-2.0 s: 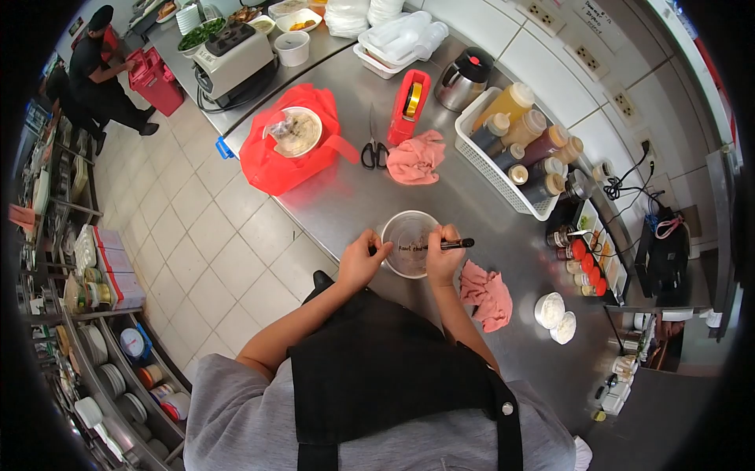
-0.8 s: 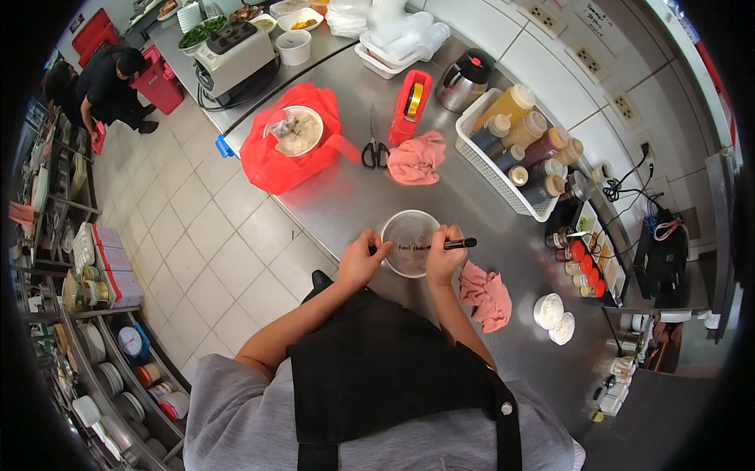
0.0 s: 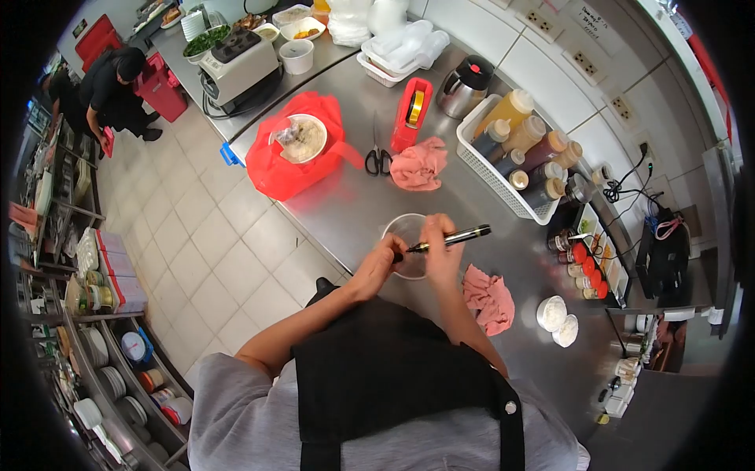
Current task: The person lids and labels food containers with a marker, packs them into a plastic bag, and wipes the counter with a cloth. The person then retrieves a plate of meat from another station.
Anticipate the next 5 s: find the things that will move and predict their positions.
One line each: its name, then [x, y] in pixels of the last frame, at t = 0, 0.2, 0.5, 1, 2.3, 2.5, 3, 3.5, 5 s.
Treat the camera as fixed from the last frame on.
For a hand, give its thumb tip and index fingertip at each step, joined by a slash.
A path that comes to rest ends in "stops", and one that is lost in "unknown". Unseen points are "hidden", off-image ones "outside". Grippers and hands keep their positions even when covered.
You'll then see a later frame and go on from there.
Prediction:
black marker: [449, 239] [426, 243] [414, 244] [377, 232] [367, 184] stops
round labeled container with dark food: [410, 245] [410, 245] [410, 245] [410, 245] [383, 227] [389, 229] [394, 232] stops
small clear sauce packet: [285, 134] [285, 134] [285, 134] [285, 134] [307, 118] [369, 193] [370, 198] [379, 186] [379, 186]
left hand: [395, 252]/[402, 250] [387, 243]/[400, 254] [379, 238]/[396, 253] [362, 224]/[381, 236] [321, 136]/[319, 115] [383, 215]/[385, 188] [384, 227]/[392, 196] [397, 176]/[396, 158] [371, 158]/[354, 131]
right hand: [429, 218]/[433, 239] [406, 223]/[415, 243] [402, 223]/[406, 242] [375, 232]/[370, 220] [412, 216]/[409, 204] [413, 211]/[409, 200] [418, 199]/[417, 191] [420, 123]/[419, 131] [433, 286]/[449, 301]

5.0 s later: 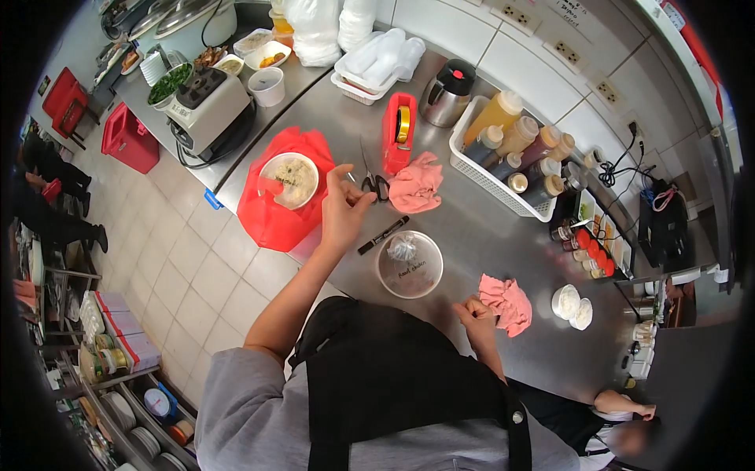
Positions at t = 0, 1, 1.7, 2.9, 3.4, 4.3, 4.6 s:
round labeled container with dark food: [409, 264] [432, 277] [440, 281] [354, 191] [277, 159] [278, 167] [311, 187]
small clear sauce packet: [401, 248] [401, 248] [448, 262] [316, 198] [248, 154] [263, 167] [296, 193]
red takeaway bag: [284, 200] [284, 200] [284, 200] [284, 200] [285, 220] [275, 179] [299, 205]
left hand: [372, 196]/[350, 170] [415, 250]/[406, 217] [431, 255]/[428, 257] [296, 183]/[328, 171] [260, 225]/[248, 204] [224, 209]/[215, 215] [242, 207]/[226, 221]
right hand: [454, 307]/[472, 319] [452, 301]/[459, 308] [454, 302]/[461, 311] [393, 185]/[388, 179] [305, 143]/[302, 149] [307, 117]/[310, 114] [341, 122]/[330, 130]

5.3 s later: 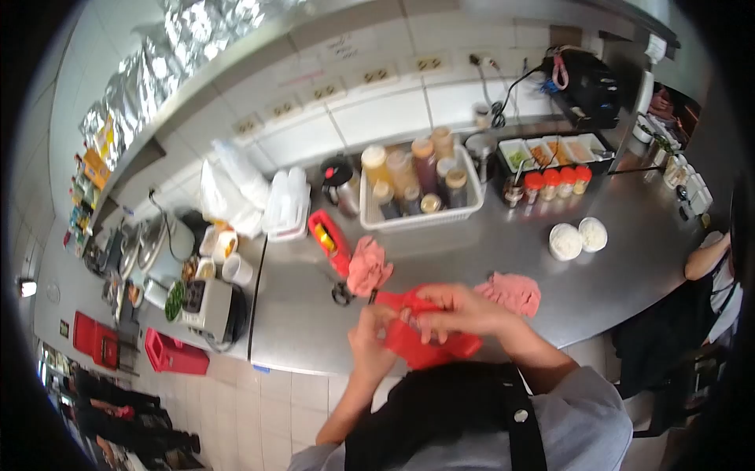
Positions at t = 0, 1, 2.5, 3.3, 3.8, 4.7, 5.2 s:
red takeaway bag: [425, 331] [539, 322] [635, 201] [626, 178] stops
pink cloth: [512, 293] [512, 293] [512, 293] [512, 293] [512, 293] [501, 304] [514, 296]
left hand: [400, 315]/[386, 319] [429, 389]/[432, 384] [600, 313]/[604, 306] [546, 390]/[540, 390] [539, 419]/[539, 422] [540, 409]/[534, 409] [538, 411]/[532, 412]
right hand: [419, 326]/[407, 311] [594, 283]/[589, 283] [666, 152]/[665, 156] [574, 357]/[557, 336] [567, 366]/[557, 342] [522, 321]/[517, 317] [521, 314]/[509, 302]

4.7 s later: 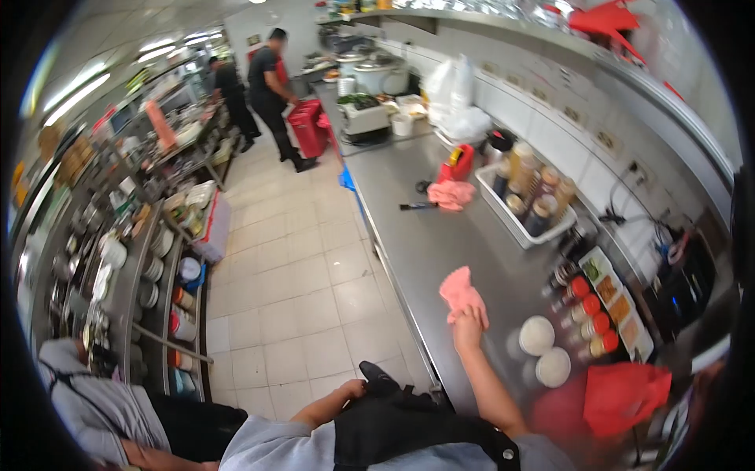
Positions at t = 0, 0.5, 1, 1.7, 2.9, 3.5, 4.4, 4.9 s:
pink cloth: [462, 296] [472, 300] [419, 308] [487, 336] [479, 323] [486, 307] [410, 230] [377, 212]
left hand: [367, 393]/[367, 390] [364, 391]/[363, 389] [367, 390]/[364, 386] [380, 382]/[375, 379] [377, 384]/[372, 381] [379, 380]/[376, 378] [312, 340]/[312, 342] [292, 301]/[294, 303]
right hand: [454, 322]/[456, 317] [459, 313]/[466, 297] [414, 329]/[412, 314] [472, 337]/[490, 318] [462, 325]/[478, 304] [470, 309]/[481, 289] [396, 229]/[400, 213] [366, 209]/[370, 196]

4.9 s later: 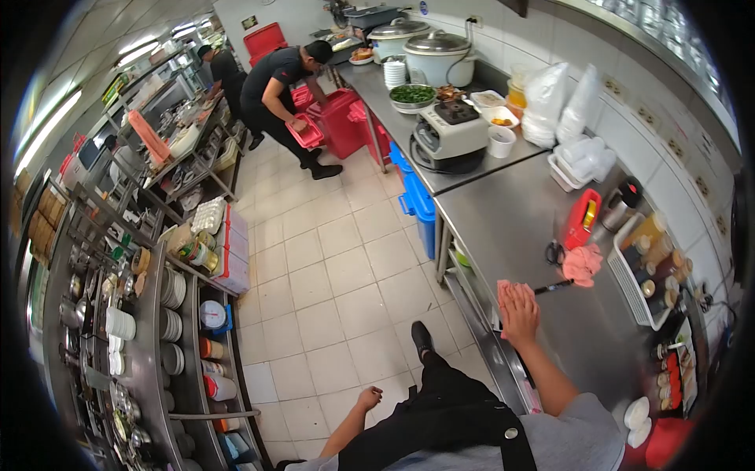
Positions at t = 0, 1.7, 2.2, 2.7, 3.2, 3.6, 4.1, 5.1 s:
left hand: [380, 394]/[381, 392] [244, 246]/[247, 248] [235, 248]/[238, 250] [222, 219]/[225, 221] [213, 166]/[215, 168] [218, 182]/[220, 183] [216, 169]/[217, 171] [224, 152]/[225, 155]
right hand: [504, 307]/[508, 288] [327, 220]/[330, 223] [277, 173]/[280, 173] [264, 175]/[268, 176] [263, 163]/[267, 164] [249, 139]/[251, 140] [238, 139]/[240, 141] [210, 109]/[212, 111]

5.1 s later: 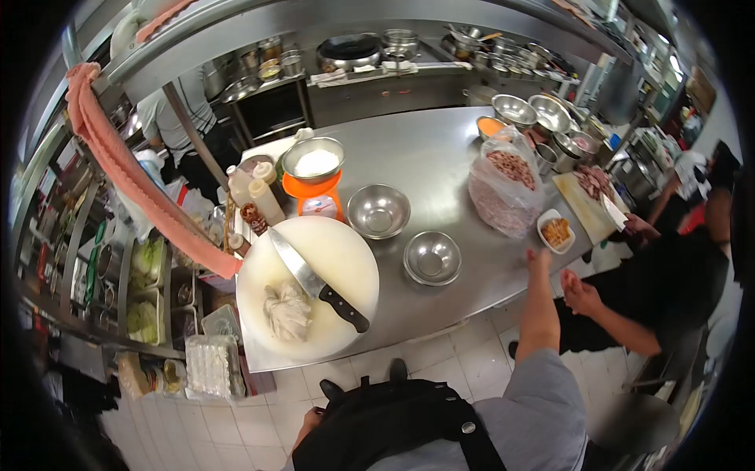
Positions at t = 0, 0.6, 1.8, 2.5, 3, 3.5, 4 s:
white square plate of meat: [556, 231] [550, 240] [186, 453] outside hidden hidden hidden
left hand: [324, 412]/[321, 410] [322, 430]/[321, 429] outside outside unknown
right hand: [545, 243]/[542, 246] [552, 250]/[551, 251] [197, 433]/[196, 430] [137, 457]/[141, 460] outside unknown

